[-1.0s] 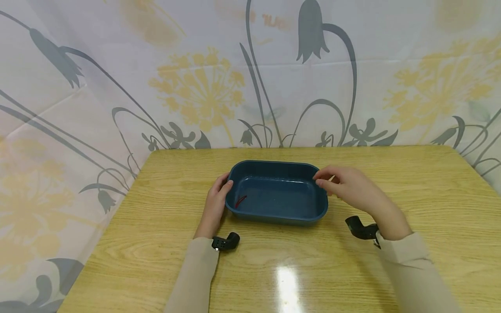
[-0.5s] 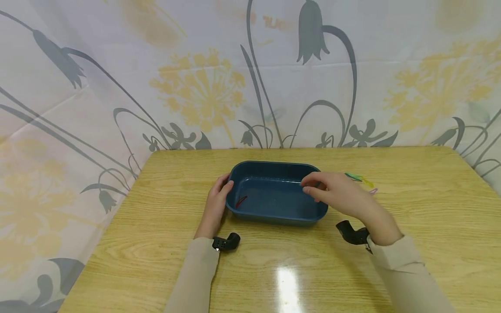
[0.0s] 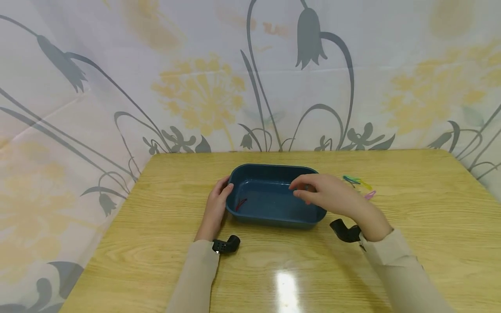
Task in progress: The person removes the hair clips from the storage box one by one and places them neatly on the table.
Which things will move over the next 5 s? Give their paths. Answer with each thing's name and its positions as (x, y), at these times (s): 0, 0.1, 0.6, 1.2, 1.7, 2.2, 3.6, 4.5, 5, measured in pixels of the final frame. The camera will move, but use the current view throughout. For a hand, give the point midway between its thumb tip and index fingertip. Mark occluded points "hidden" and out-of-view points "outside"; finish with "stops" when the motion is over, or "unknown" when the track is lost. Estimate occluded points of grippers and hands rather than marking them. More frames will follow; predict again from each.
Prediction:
dark red hair clip: (241, 203) (241, 203) (241, 203) (241, 203) (241, 203) (239, 205) (251, 200) (262, 183) (273, 179)
right hand: (293, 193) (291, 193) (275, 191) (258, 195) (250, 201) (243, 207) (251, 204) (262, 185) (273, 180)

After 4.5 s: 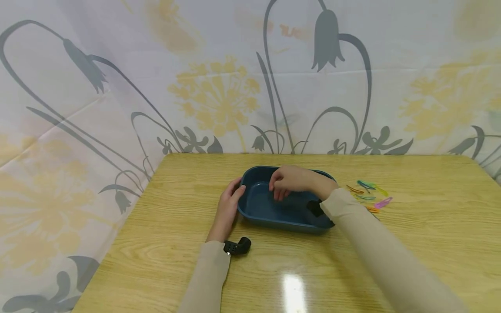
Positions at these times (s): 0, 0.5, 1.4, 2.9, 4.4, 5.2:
dark red hair clip: (275, 185) (286, 182) (315, 181) (346, 186) (383, 195) (380, 198)
right hand: (274, 188) (286, 183) (317, 178) (352, 186) (387, 190) (383, 193)

